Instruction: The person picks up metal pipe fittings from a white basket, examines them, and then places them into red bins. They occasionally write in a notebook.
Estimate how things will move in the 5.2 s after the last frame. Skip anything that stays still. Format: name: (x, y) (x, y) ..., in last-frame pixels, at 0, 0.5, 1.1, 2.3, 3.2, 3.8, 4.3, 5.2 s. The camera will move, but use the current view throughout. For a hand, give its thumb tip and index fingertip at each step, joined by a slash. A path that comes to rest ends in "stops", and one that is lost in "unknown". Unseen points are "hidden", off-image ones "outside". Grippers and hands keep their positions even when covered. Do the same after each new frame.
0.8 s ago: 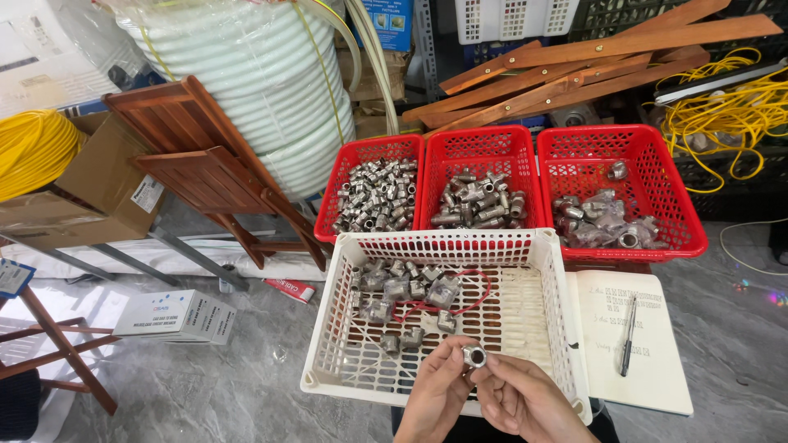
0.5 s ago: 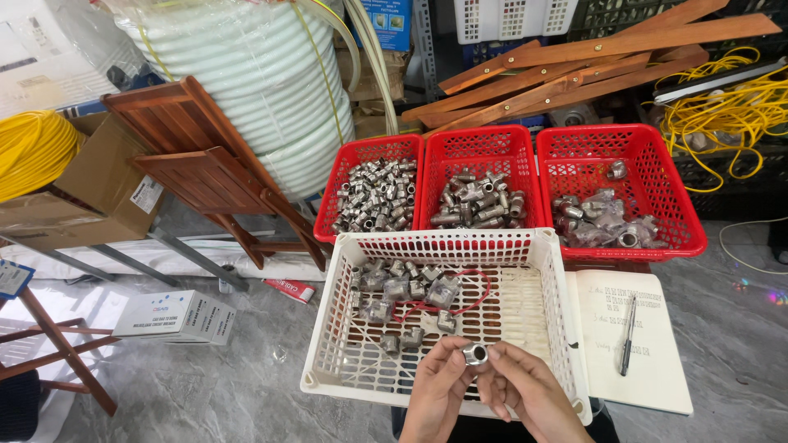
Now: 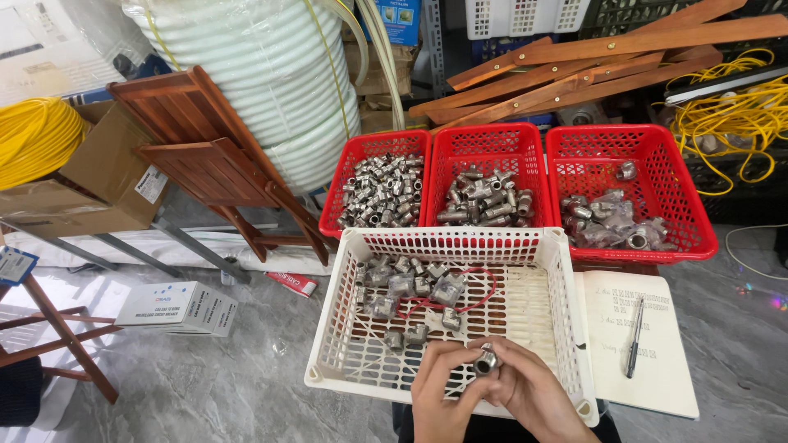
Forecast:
small steel pipe fitting: (486, 362) (470, 356) (402, 196) hidden hidden hidden hidden hidden
small steel pipe fitting: hidden hidden hidden (397, 301) (444, 359) (447, 362) (458, 359) (479, 361)
left hand: (498, 377)/(480, 358) (479, 367)/(466, 344) (402, 354)/(395, 347) (395, 346)/(380, 325) (446, 369)/(440, 345) (450, 379)/(443, 364) (454, 367)/(464, 342) (495, 375)/(479, 356)
right hand: (496, 348)/(480, 351) (479, 338)/(474, 347) (396, 199)/(399, 197) (405, 305)/(395, 296) (467, 360)/(450, 357) (482, 391)/(463, 363) (472, 383)/(471, 356) (498, 355)/(480, 346)

